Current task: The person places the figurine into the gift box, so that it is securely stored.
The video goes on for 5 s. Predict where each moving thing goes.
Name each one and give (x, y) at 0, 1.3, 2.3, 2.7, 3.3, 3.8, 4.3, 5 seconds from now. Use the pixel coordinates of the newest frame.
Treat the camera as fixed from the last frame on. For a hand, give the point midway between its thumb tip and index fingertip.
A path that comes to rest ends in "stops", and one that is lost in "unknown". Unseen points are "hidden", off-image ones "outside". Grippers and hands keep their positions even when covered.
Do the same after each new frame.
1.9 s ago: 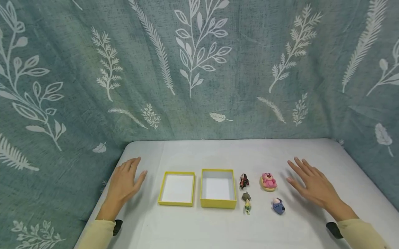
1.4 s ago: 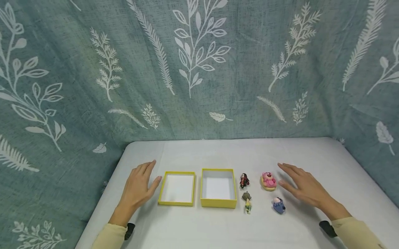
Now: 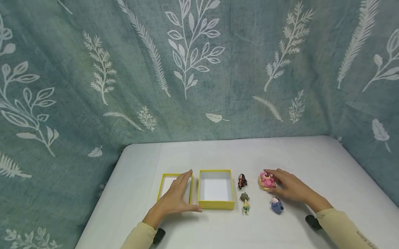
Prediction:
pink bear figurine: (267, 181) (267, 180) (265, 177) (260, 175) (246, 174) (235, 176) (227, 182) (223, 180)
right hand: (268, 178) (267, 179) (266, 176) (262, 174) (248, 173) (236, 175) (230, 180) (226, 179)

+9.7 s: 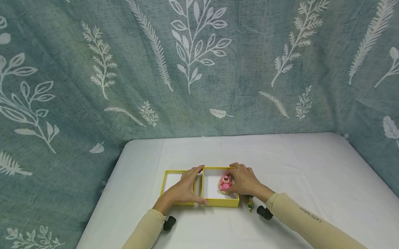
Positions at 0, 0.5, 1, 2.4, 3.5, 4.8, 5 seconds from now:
right hand: (229, 181) (229, 182) (236, 175) (270, 180) (281, 201) stops

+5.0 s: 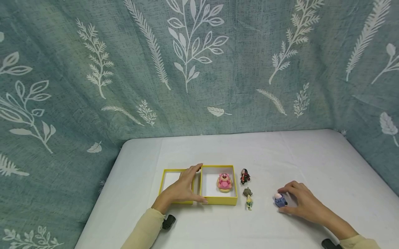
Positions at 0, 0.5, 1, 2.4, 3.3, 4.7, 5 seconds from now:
blue donkey figurine: (280, 200) (279, 199) (279, 199) (251, 182) (235, 182) (225, 186) (225, 186)
right hand: (279, 198) (279, 198) (278, 198) (252, 181) (236, 181) (227, 186) (226, 185)

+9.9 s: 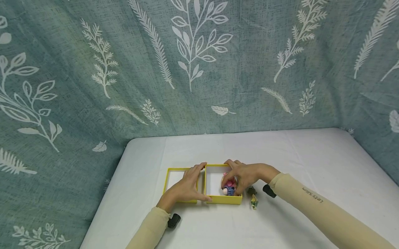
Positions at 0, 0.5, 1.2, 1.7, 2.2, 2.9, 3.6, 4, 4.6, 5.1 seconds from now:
right hand: (232, 190) (232, 190) (234, 190) (234, 190) (232, 189) (248, 164) (249, 177) (249, 175) stops

